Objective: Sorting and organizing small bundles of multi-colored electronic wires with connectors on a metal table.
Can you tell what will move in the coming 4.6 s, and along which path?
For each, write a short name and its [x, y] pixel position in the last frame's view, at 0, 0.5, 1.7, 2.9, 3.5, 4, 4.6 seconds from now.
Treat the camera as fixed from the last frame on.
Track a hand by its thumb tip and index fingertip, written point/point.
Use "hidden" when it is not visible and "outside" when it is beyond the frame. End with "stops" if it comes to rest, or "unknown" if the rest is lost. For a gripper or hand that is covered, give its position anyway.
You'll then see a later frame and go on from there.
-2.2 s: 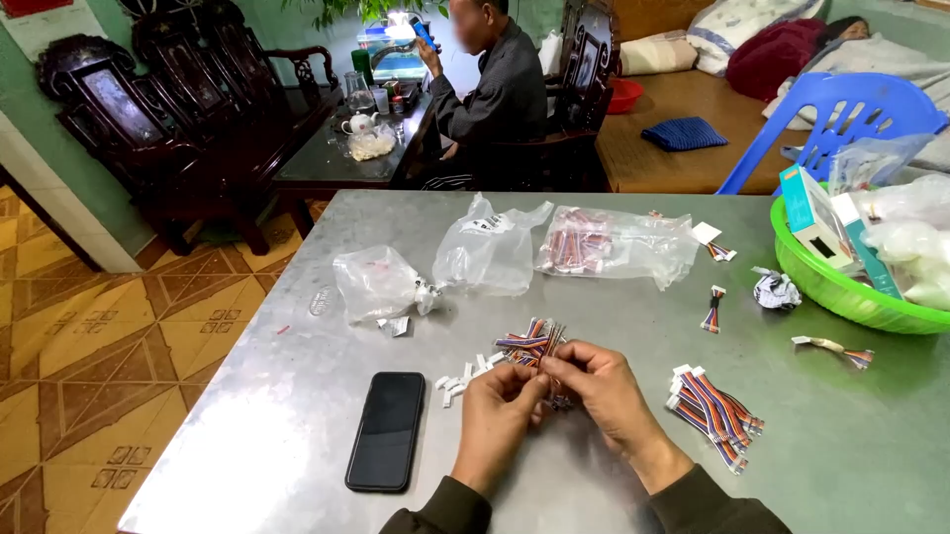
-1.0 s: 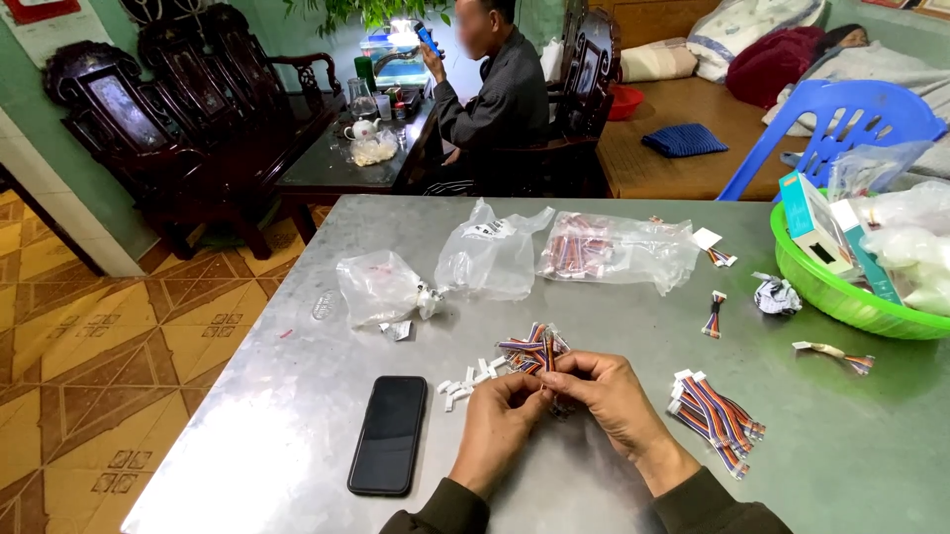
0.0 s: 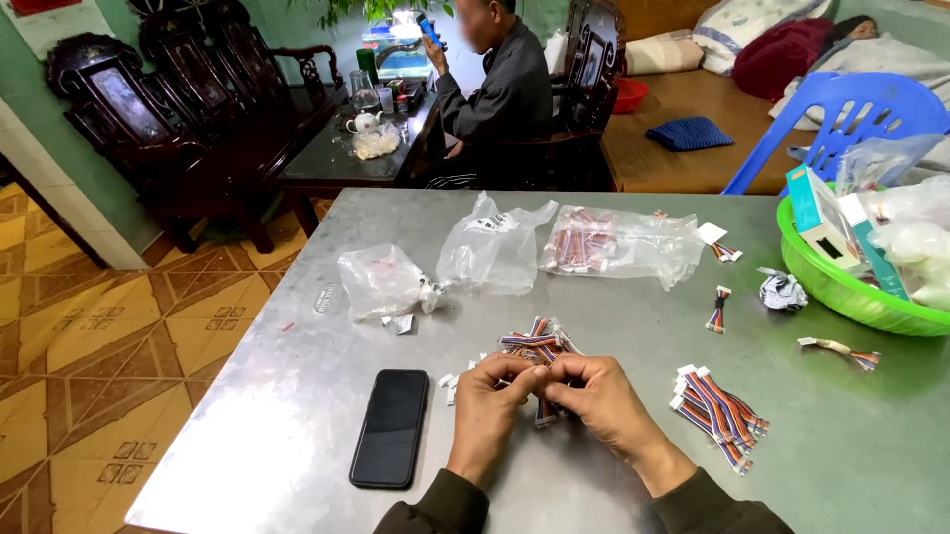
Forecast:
multi-colored ribbon wire bundle: [542, 392] [555, 397] [557, 371] [560, 374] [560, 380] [564, 373] [559, 363]
left hand: [543, 369]/[542, 380] [543, 375]/[539, 383] [565, 398]/[549, 411] [571, 391]/[556, 405] [568, 395]/[546, 410] [571, 401]/[556, 414] [564, 391]/[551, 407]
right hand: [535, 385]/[542, 403] [540, 392]/[557, 403] [550, 363]/[559, 377] [553, 356]/[559, 369] [543, 366]/[552, 381] [559, 352]/[572, 363] [548, 365]/[565, 385]

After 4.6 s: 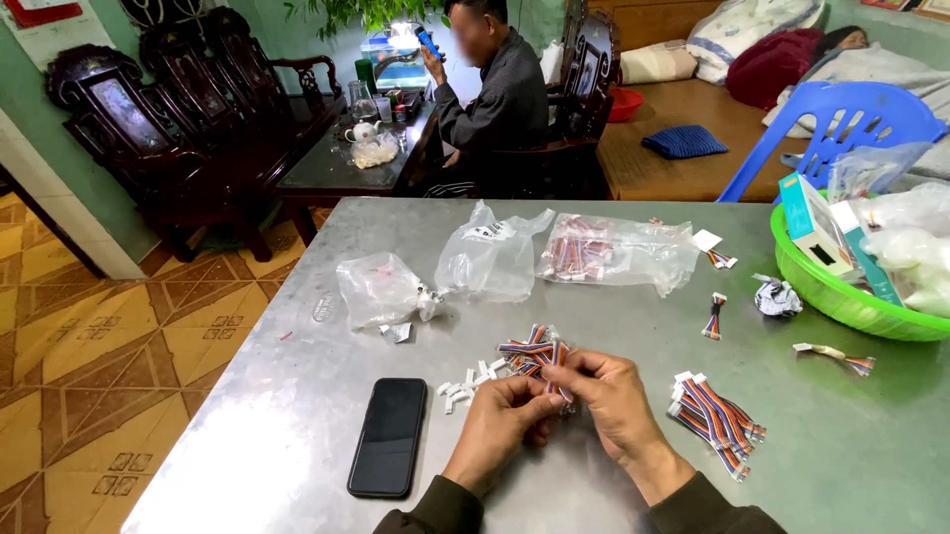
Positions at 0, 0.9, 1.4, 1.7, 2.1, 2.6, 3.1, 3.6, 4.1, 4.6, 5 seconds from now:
multi-colored ribbon wire bundle: [555, 369] [533, 346] [531, 347] [528, 348] [533, 350] [544, 360] [534, 348] [538, 352] [548, 363] [536, 352] [540, 353]
left hand: [560, 397]/[548, 413] [537, 374]/[536, 387] [536, 375]/[531, 392] [536, 376]/[532, 393] [538, 378]/[534, 397] [544, 386]/[538, 401] [538, 376]/[536, 389] [542, 381]/[537, 393] [547, 393]/[543, 403] [540, 380]/[536, 391] [543, 382]/[539, 393]
right hand: [545, 372]/[562, 391] [540, 374]/[537, 369] [539, 373]/[539, 378] [539, 373]/[539, 378] [541, 371]/[544, 382] [554, 358]/[554, 364] [542, 373]/[539, 369] [541, 373]/[547, 384] [554, 355]/[554, 362] [539, 375]/[540, 374] [539, 375]/[549, 384]

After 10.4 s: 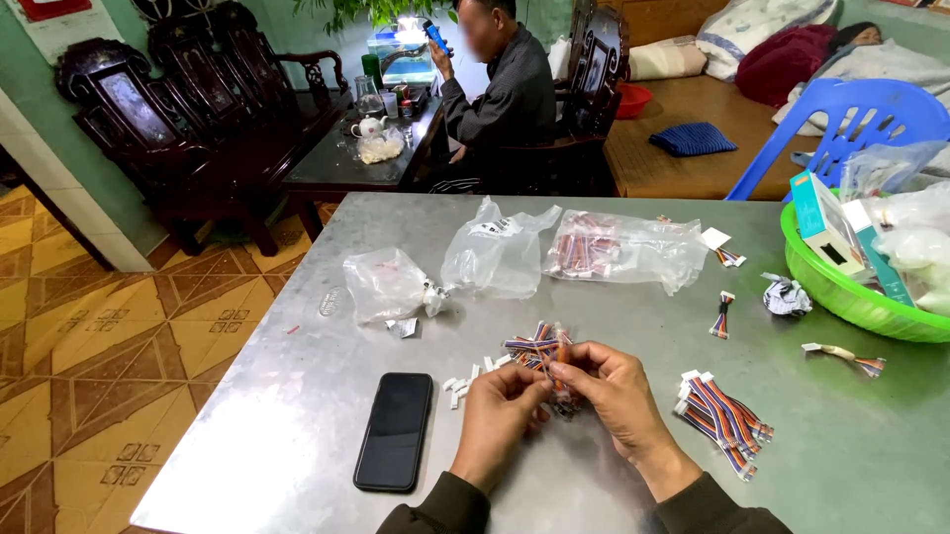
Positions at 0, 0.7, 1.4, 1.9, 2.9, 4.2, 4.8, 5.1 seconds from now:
multi-colored ribbon wire bundle: [563, 360] [586, 361] [581, 353] [575, 352] [574, 362] stops
small white connector housing: hidden [482, 379] [512, 372] [534, 368] stops
left hand: [550, 382]/[550, 389] [492, 381]/[496, 375] [520, 391]/[513, 389] [536, 372]/[539, 359] [538, 371]/[543, 365] [535, 369]/[542, 350] stops

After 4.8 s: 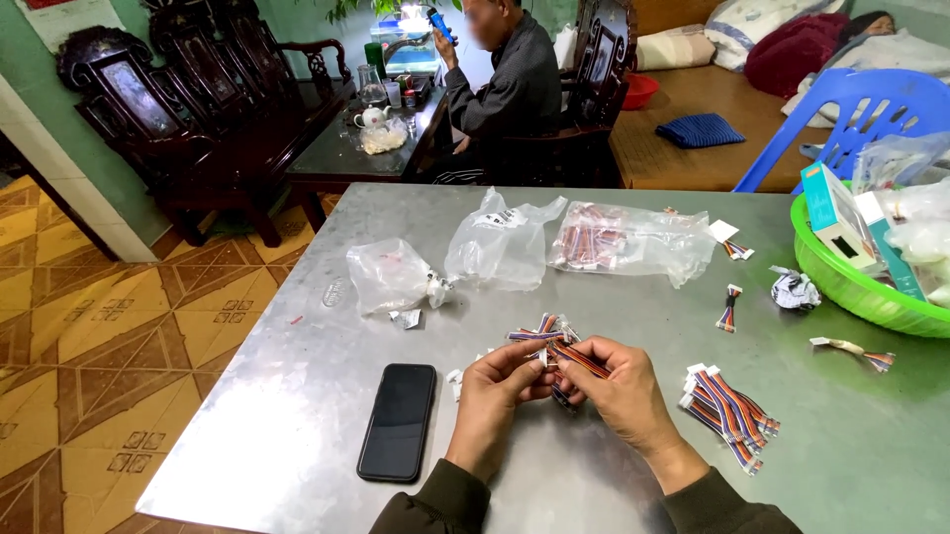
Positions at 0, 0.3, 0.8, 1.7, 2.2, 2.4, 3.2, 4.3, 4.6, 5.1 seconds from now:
multi-colored ribbon wire bundle: [582, 359] [581, 360] [578, 361] [568, 380] [566, 364] [565, 362] [577, 357] stops
left hand: [540, 363]/[548, 341] [540, 364]/[548, 342] [539, 364]/[546, 344] [544, 370]/[544, 356] [543, 359]/[545, 361] [543, 358]/[544, 365] [545, 361]/[545, 366] [548, 371]/[552, 351] stops

